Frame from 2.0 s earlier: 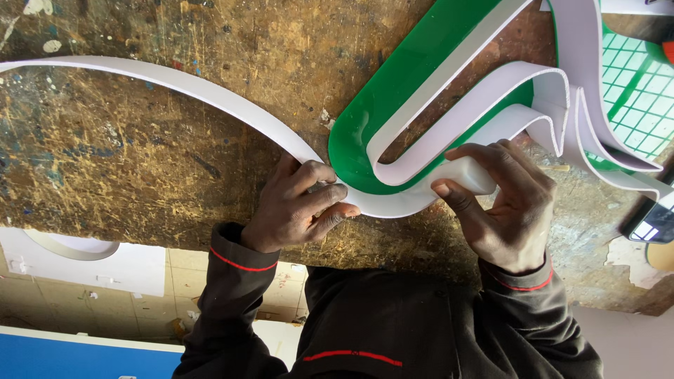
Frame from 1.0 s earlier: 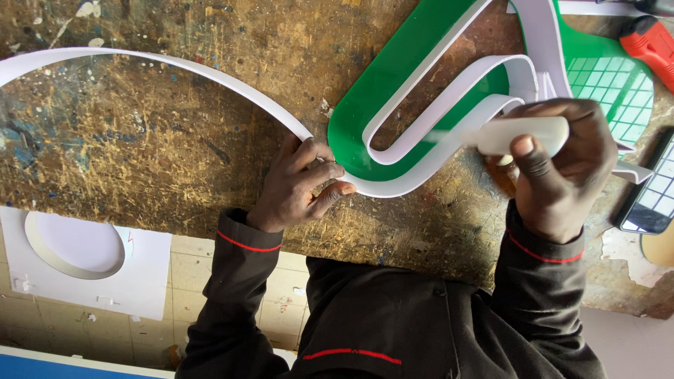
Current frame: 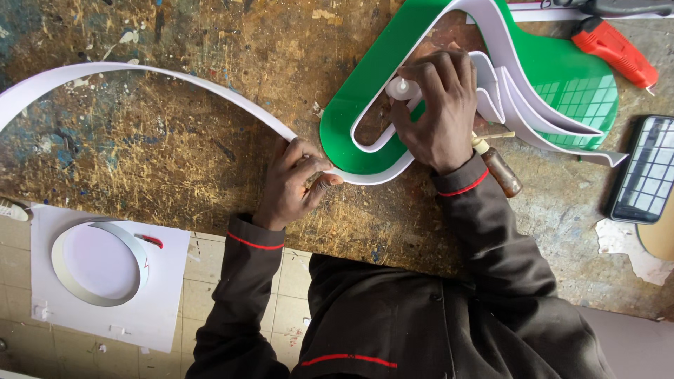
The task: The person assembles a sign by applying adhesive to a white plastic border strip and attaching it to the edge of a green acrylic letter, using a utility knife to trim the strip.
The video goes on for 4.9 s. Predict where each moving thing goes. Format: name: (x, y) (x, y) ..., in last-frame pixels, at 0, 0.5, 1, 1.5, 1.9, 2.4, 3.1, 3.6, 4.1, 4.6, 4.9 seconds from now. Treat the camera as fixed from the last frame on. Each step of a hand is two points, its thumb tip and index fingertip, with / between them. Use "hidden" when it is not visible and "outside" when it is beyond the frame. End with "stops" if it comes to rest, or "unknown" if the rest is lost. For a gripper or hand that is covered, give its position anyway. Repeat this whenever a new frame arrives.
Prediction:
green acrylic letter with white walls: (458, 58) (458, 58) (458, 58) (455, 81) (453, 81) (449, 81) (447, 81) (448, 90) (467, 92) (466, 91) (464, 83)
long white plastic strip: (163, 72) (164, 73) (171, 71) (183, 74) (183, 72) (181, 72) (180, 70) (160, 76) (118, 90) (80, 108) (52, 109)
right hand: (402, 100)/(404, 76) (395, 97)/(408, 82) (378, 186)/(383, 182) (378, 179)/(382, 180) (376, 182)/(381, 180) (375, 182)/(379, 181) (374, 180)/(378, 179) (349, 195)/(345, 180) (379, 182)/(373, 171) (564, 169)/(597, 150) (557, 163)/(554, 149)

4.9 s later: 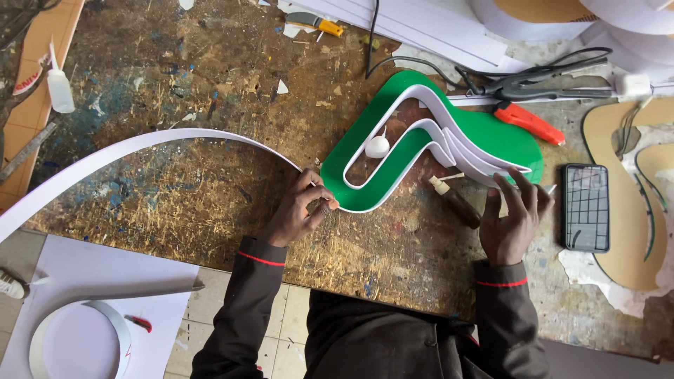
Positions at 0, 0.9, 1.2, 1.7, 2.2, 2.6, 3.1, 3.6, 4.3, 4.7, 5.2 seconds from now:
green acrylic letter with white walls: (419, 137) (417, 114) (414, 112) (414, 112) (414, 112) (414, 112) (418, 114) (400, 128) (387, 132) stops
long white plastic strip: (147, 139) (153, 153) (161, 148) (167, 146) (169, 144) (154, 147) (153, 150) (162, 157) (168, 174) (183, 195) (199, 151)
left hand: (334, 204)/(332, 208) (359, 205)/(354, 211) (360, 207)/(355, 212) (360, 205)/(354, 210) (360, 203)/(354, 207) (360, 203)/(355, 209) (362, 206)/(353, 215) (356, 229)/(352, 233) (358, 243)/(360, 230) (320, 229)/(324, 219) (332, 227)/(328, 221)
right hand: (496, 188)/(492, 178) (497, 146)/(505, 128) (409, 159)/(406, 146) (389, 175)/(386, 163) (388, 177)/(384, 164) (405, 170)/(402, 156) (369, 203)/(360, 180) (366, 223)/(354, 199) (381, 226)/(359, 213) (386, 224)/(359, 210) (380, 222)/(364, 223)

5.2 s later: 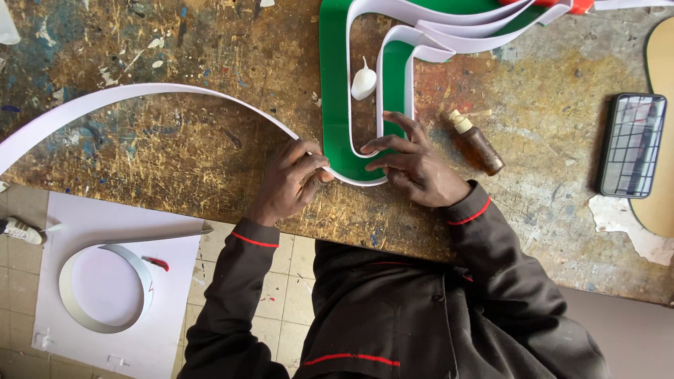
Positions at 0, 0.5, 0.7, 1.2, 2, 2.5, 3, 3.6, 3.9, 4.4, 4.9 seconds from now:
green acrylic letter with white walls: (397, 55) (397, 55) (398, 55) (400, 59) (401, 62) (397, 83) stops
long white plastic strip: (163, 88) (171, 76) (176, 75) (190, 74) (201, 76) (202, 77) (214, 78) (232, 88) (234, 89) (239, 92) (240, 95)
white glue squeeze bottle: (363, 83) (363, 83) (363, 83) (363, 83) (363, 83) (363, 83) (400, 72) (389, 142) (382, 145) (379, 142) (386, 138)
right hand: (387, 170)/(369, 172) (382, 167)/(365, 167) (381, 167)/(364, 166) (381, 167)/(364, 165) (380, 167)/(364, 165) (376, 105)/(382, 61) (407, 96)/(406, 52) (380, 160)/(388, 140) (370, 158)/(378, 142) (366, 156)/(375, 142) (373, 154)/(384, 140)

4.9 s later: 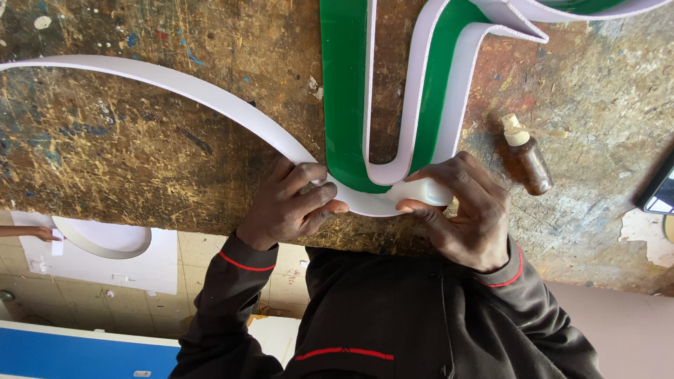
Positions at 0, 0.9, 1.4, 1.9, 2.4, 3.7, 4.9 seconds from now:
green acrylic letter with white walls: (436, 58) (436, 58) (436, 58) (436, 58) (436, 58) (429, 78) (432, 52)
long white plastic strip: (195, 88) (203, 90) (187, 92) (153, 109) (141, 110) (155, 103) (150, 110)
white glue squeeze bottle: (423, 192) (453, 178) (601, 152) (613, 112) (619, 114) stops
right hand: (401, 205)/(416, 178) (422, 187)/(444, 166) (597, 174)/(643, 150) (584, 125)/(626, 109) (604, 206)/(605, 211) (430, 192)/(462, 150) (447, 209)/(458, 193)

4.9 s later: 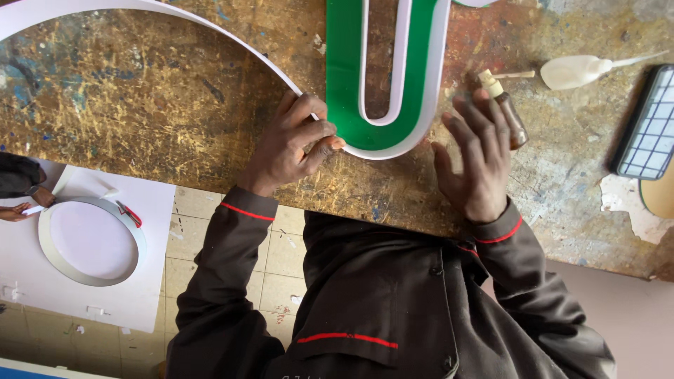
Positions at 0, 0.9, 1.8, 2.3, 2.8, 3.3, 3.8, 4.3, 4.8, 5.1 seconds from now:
green acrylic letter with white walls: (417, 53) (417, 53) (417, 53) (417, 53) (417, 53) (407, 27) (335, 26) (345, 43) (348, 52) (349, 64)
long white plastic strip: (187, 16) (214, 18) (218, 24) (214, 22) (213, 16) (199, 16) (157, 111) (167, 120) (177, 119) (182, 116)
brown spray bottle: (505, 114) (486, 121) (421, 179) (421, 176) (529, 114) (558, 123) stops
left hand: (342, 142)/(333, 137) (343, 142)/(334, 137) (342, 142)/(333, 137) (342, 142)/(333, 138) (341, 136)/(332, 132) (342, 145)/(332, 141) (334, 165)/(326, 165) (337, 171)/(339, 160) (337, 165)/(341, 162) (328, 163)/(339, 162)
right hand: (435, 140)/(443, 113) (495, 116)/(479, 105) (420, 146)/(410, 169) (425, 150)/(409, 159) (548, 87)/(572, 69) (429, 112)/(445, 64) (395, 96)/(384, 43) (394, 101)/(401, 44) (400, 92)/(406, 48) (396, 93)/(404, 50)

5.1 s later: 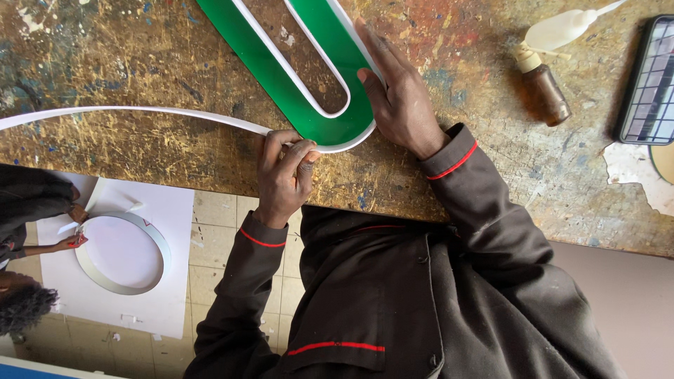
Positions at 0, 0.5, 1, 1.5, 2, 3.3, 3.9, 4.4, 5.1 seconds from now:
green acrylic letter with white walls: (326, 53) (324, 61) (320, 75) (318, 87) (319, 91) (327, 98) stops
long white plastic strip: (153, 109) (160, 107) (165, 103) (172, 76) (212, 74) (249, 75) (258, 74) (262, 73) (258, 68)
left hand: (303, 149)/(314, 147) (305, 147)/(315, 149) (262, 134)/(274, 122) (286, 131)/(275, 126) (283, 125)/(280, 121) (275, 120)/(280, 127) (273, 115)/(283, 125) (274, 112)/(283, 125) (276, 112)/(287, 121)
right hand: (360, 70)/(361, 25) (347, 136)/(348, 130) (344, 140)/(343, 147) (346, 143)/(332, 143) (349, 142)/(333, 144) (359, 138)/(324, 143) (348, 139)/(324, 143) (348, 139)/(325, 144) (354, 136)/(328, 141)

